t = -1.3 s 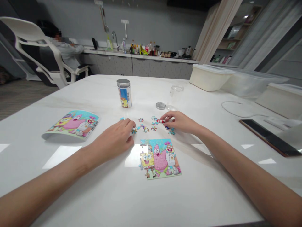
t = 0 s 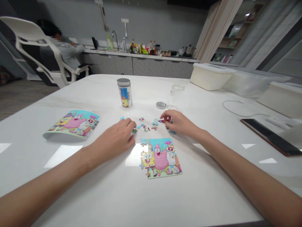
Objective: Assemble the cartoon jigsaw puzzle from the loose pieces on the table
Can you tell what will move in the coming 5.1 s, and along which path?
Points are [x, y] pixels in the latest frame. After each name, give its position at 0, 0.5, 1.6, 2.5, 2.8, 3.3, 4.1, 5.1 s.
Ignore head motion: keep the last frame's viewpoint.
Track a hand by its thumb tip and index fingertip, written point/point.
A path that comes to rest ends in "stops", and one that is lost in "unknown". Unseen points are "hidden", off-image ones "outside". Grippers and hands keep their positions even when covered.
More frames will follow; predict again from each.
right hand: [167, 122]/[161, 121] [167, 124]/[160, 121] [162, 123]/[162, 122] [160, 127]/[161, 126] [165, 124]/[161, 126] [167, 120]/[161, 121] [167, 118]/[161, 116] [172, 115]/[169, 120]

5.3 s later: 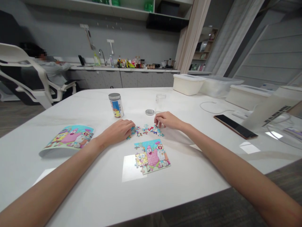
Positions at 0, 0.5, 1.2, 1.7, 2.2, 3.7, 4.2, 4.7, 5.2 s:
light blue puzzle piece: [161, 134] [161, 134] [143, 140] [143, 141] [142, 136] [153, 138] [154, 139] [161, 136] [161, 136]
left hand: [131, 129]/[134, 130] [131, 129]/[134, 130] [138, 131]/[137, 135] [141, 142]/[141, 140] [140, 134]/[138, 133] [131, 127]/[129, 130] [129, 126]/[128, 129] [131, 128]/[131, 130] [136, 136]/[139, 136]
right hand: [159, 121]/[156, 125] [160, 133]/[158, 131] [144, 141]/[141, 138] [143, 140]/[143, 136] [144, 136]/[143, 132] [155, 139]/[152, 139] [155, 140]/[152, 141] [157, 132]/[159, 132] [160, 127]/[160, 127]

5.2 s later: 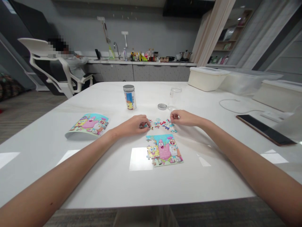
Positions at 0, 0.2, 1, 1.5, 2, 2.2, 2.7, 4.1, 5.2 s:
multicolored edge puzzle piece: hidden hidden [150, 129] [150, 130] [148, 164] [149, 170] [151, 166] [155, 163] [151, 163]
left hand: [148, 129]/[151, 129] [148, 130]/[151, 129] [150, 130]/[151, 129] [149, 132]/[149, 130] [144, 164]/[146, 161] [145, 174]/[146, 172] [148, 169]/[150, 169] [151, 174]/[156, 171] [150, 173]/[152, 161]
right hand: [172, 122]/[173, 122] [169, 122]/[170, 123] [167, 123]/[166, 124] [166, 123]/[166, 124] [161, 130]/[160, 131] [158, 134]/[158, 135] [159, 156]/[157, 158] [159, 160]/[157, 159] [156, 126]/[155, 128]

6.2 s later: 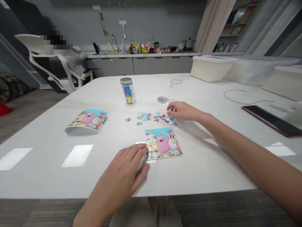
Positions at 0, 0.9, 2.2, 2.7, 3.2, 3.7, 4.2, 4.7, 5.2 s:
purple patterned puzzle piece: [128, 119] [128, 119] [132, 122] [136, 126] [147, 136] stops
left hand: [146, 165]/[150, 151] [133, 109]/[130, 115] [130, 124]/[132, 122] [136, 126]/[136, 126] [147, 137]/[148, 136] [147, 135]/[147, 135] [147, 135]/[147, 136] [146, 134]/[147, 133] [142, 148]/[140, 144]
right hand: [168, 113]/[167, 112] [171, 112]/[168, 113] [172, 112]/[170, 112] [172, 112]/[170, 111] [157, 120]/[152, 118] [156, 122]/[151, 120] [155, 123]/[151, 121] [156, 123]/[151, 120] [151, 136]/[151, 135]

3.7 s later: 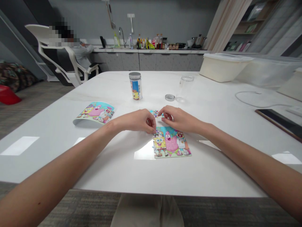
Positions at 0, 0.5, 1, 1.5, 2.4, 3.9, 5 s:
left hand: [154, 132]/[154, 132] [154, 132]/[154, 133] [154, 131]/[154, 130] [149, 144]/[147, 140] [148, 146]/[155, 147] [149, 147]/[154, 149] [147, 148]/[154, 149]
right hand: [163, 120]/[159, 118] [163, 120]/[159, 118] [163, 121]/[158, 118] [159, 134]/[158, 132] [162, 132]/[159, 131] [159, 133]/[153, 136] [161, 132]/[157, 136]

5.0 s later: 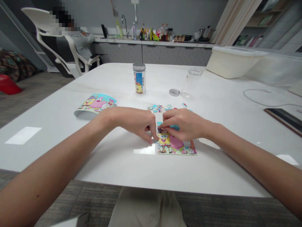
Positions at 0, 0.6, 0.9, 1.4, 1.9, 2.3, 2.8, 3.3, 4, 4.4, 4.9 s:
pink and blue puzzle piece: hidden hidden hidden hidden hidden [160, 109] [160, 109] [160, 109] [161, 110] [164, 112] [165, 117]
left hand: [151, 143]/[157, 145] [150, 142]/[159, 141] [150, 140]/[161, 137] [150, 140]/[159, 137] [155, 129]/[152, 128] [152, 120]/[151, 121] [138, 107]/[138, 108] [141, 109]/[144, 109] [141, 108]/[140, 110] [142, 109]/[141, 111] [153, 132]/[161, 136]
right hand: [165, 128]/[160, 131] [166, 126]/[159, 127] [167, 126]/[160, 129] [166, 127]/[161, 129] [167, 123]/[158, 125] [183, 101]/[176, 103] [189, 105]/[184, 104] [187, 105]/[183, 105] [168, 115]/[160, 116] [166, 115]/[164, 118] [168, 116]/[165, 117]

